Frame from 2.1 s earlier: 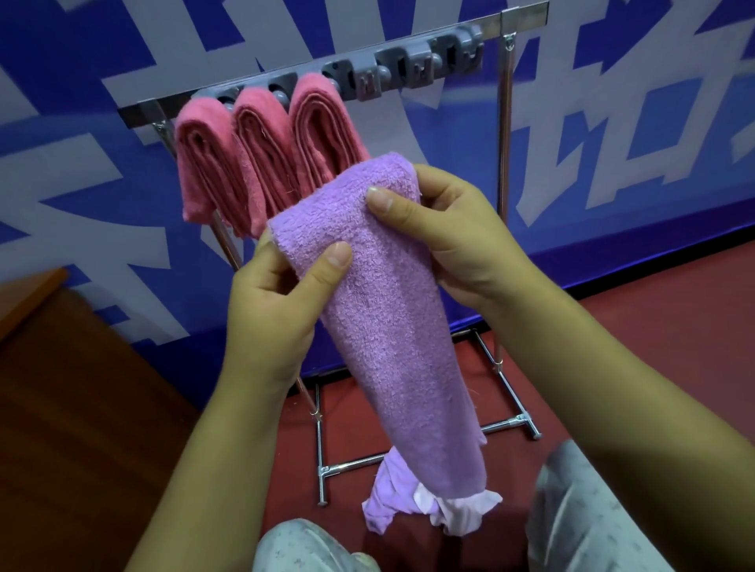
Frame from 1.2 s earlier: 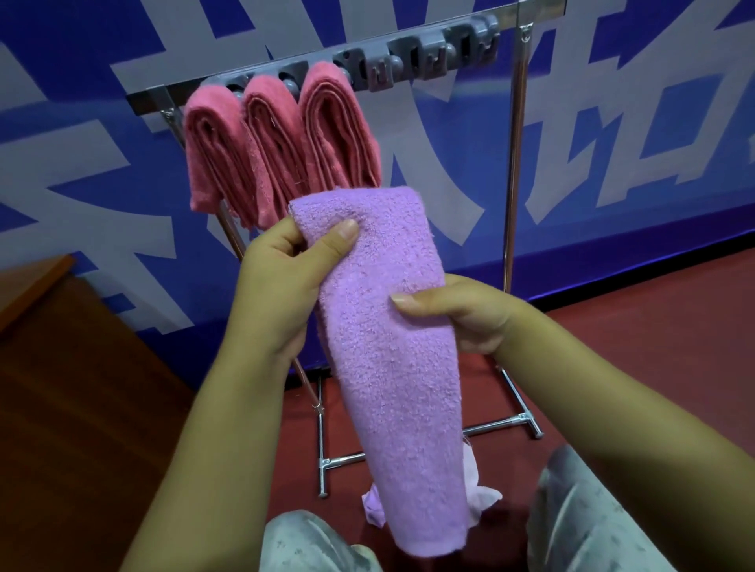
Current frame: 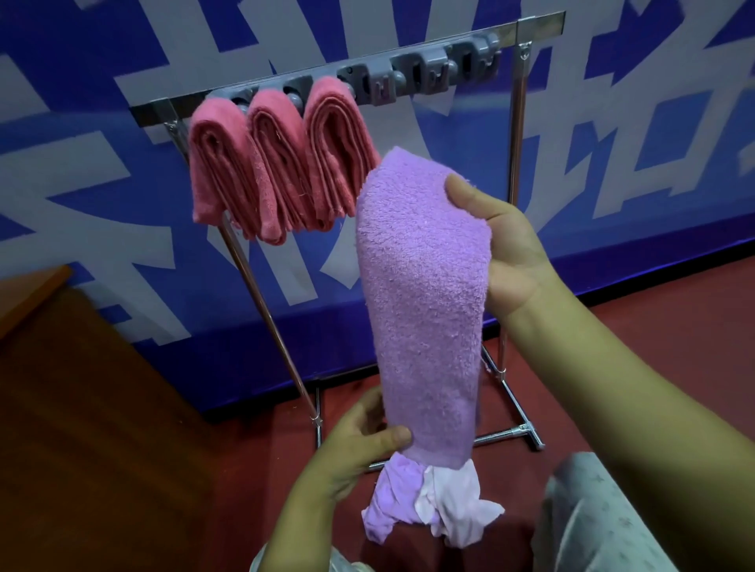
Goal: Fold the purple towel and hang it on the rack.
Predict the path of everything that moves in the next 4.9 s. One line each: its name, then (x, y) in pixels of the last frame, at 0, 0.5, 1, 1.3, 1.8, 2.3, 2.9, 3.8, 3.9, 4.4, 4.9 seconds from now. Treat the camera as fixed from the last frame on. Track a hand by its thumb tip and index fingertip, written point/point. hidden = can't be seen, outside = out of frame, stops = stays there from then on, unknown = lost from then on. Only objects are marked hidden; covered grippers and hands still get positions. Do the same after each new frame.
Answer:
purple towel: (425, 301) (425, 307) (426, 313) (441, 312) (451, 269) (420, 244) (475, 111) (392, 105) (381, 117) (402, 107) (398, 111)

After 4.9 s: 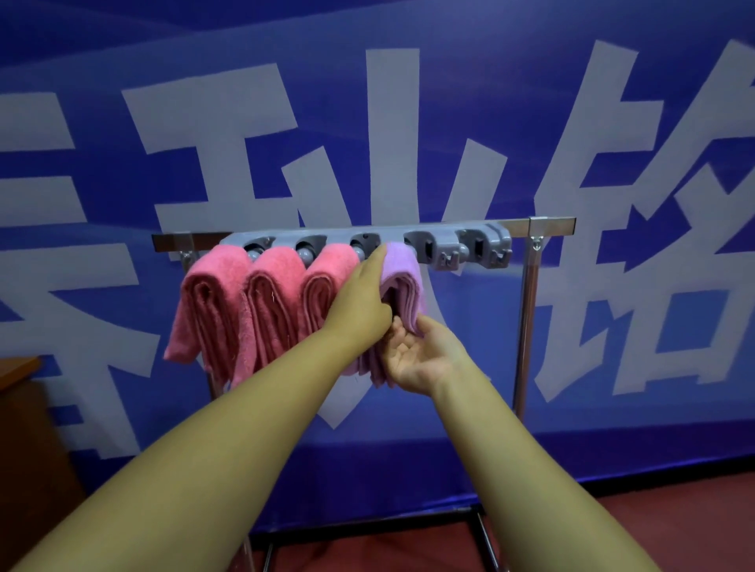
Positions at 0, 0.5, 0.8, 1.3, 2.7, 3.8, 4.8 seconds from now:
purple towel: (401, 289) (398, 310) stops
left hand: (379, 303)/(382, 242) outside outside outside outside (196, 531)/(232, 555) (127, 468)/(160, 455)
right hand: (404, 310)/(389, 315) (442, 535)/(430, 552) outside outside outside (476, 440)/(458, 465) (573, 421)/(536, 429)

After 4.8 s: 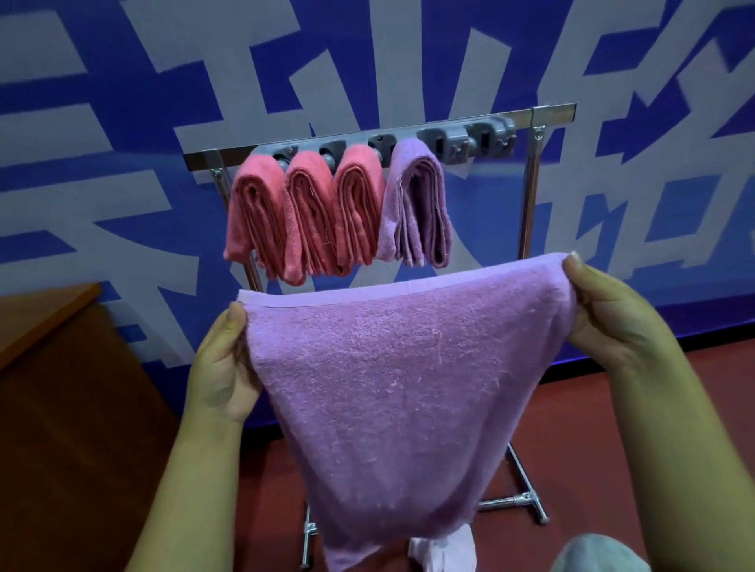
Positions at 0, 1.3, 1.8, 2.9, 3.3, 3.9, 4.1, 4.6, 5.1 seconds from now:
purple towel: (401, 395) (420, 445) (410, 453) (421, 405) (398, 410) (412, 436) (417, 435) (414, 441) (412, 435)
left hand: (247, 301)/(261, 300) (401, 337)/(413, 325) (386, 340)/(386, 327) (328, 329)/(320, 327) (299, 309)/(303, 304) (373, 320)/(364, 325) (384, 319)/(380, 322) (386, 334)/(404, 317) (377, 326)/(385, 312)
right hand: (563, 254)/(535, 263) (413, 318)/(396, 317) (405, 336)/(392, 332) (476, 275)/(471, 273) (508, 274)/(491, 271) (391, 307)/(396, 311) (389, 315)/(393, 311) (395, 328)/(396, 318) (397, 322)/(396, 313)

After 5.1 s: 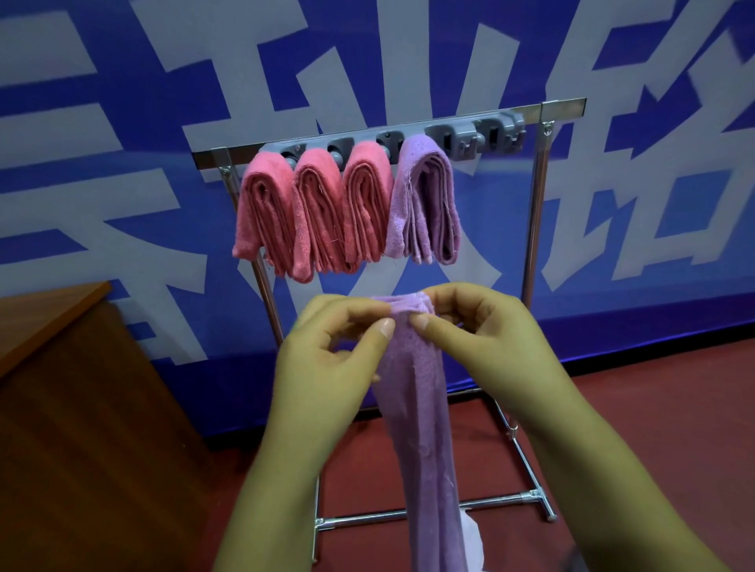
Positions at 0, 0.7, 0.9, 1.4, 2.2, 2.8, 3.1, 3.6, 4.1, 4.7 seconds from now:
purple towel: (422, 430) (434, 421) (423, 418) (394, 436) (413, 398) (413, 397) (405, 381) (390, 386) (395, 382) (412, 380)
left hand: (390, 321)/(398, 307) (399, 321)/(374, 321) (379, 305)/(370, 283) (394, 304)/(398, 298) (399, 235)/(413, 229) (397, 234)/(392, 224) (378, 211)/(384, 208) (385, 210)/(387, 208) (363, 206)/(370, 205) (360, 198)/(371, 194)
right hand: (409, 317)/(408, 308) (435, 302)/(427, 293) (434, 296)/(429, 279) (386, 365)/(392, 313) (427, 408)/(427, 383) (404, 386)/(426, 375) (437, 345)/(420, 362) (401, 372)/(411, 367) (425, 373)/(408, 367) (432, 359)/(430, 344)

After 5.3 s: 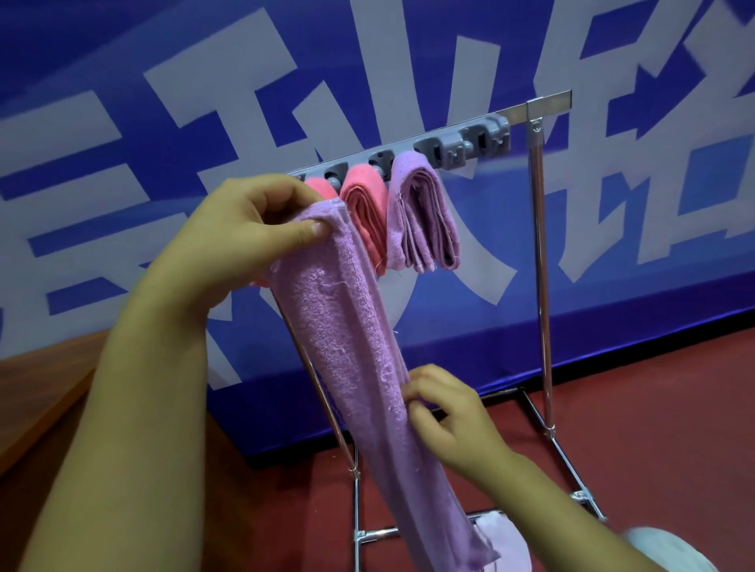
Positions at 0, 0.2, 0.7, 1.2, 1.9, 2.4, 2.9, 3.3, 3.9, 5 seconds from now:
purple towel: (375, 389) (364, 384) (381, 384) (390, 387) (419, 451) (415, 398) (415, 410) (415, 401) (406, 404) (431, 293)
left hand: (328, 215)/(338, 208) (318, 207)/(328, 201) (314, 204)/(318, 199) (294, 202)/(295, 200) (341, 386)/(344, 383) (381, 360)/(383, 328) (393, 343)/(414, 324) (395, 295)/(399, 278) (383, 279)/(388, 269) (460, 428)/(446, 402)
right hand: (414, 399)/(401, 403) (382, 418)/(406, 423) (413, 417)/(405, 391) (422, 450)/(400, 433) (421, 357)/(381, 362) (393, 287)/(368, 308) (395, 255)/(360, 286) (452, 246)/(371, 292) (381, 291)/(352, 285) (427, 112)/(396, 121)

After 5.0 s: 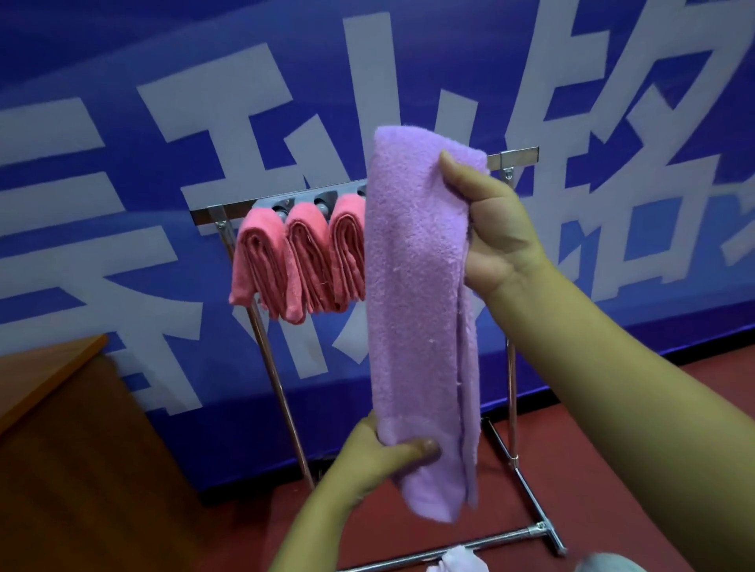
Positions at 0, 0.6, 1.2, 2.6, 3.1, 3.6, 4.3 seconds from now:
purple towel: (421, 318) (458, 314) (446, 322) (505, 250) (492, 246) (464, 210) (456, 214)
left hand: (443, 451)/(427, 426) (448, 454)/(438, 437) (391, 297)/(400, 285) (508, 230)/(481, 192) (472, 196)/(466, 185) (432, 183)/(440, 174) (436, 186)/(438, 173)
right hand: (429, 158)/(401, 163) (482, 132)/(454, 132) (564, 330)/(533, 333) (490, 181)/(479, 185) (477, 180)/(468, 178) (482, 183)/(470, 177) (473, 189)/(458, 174)

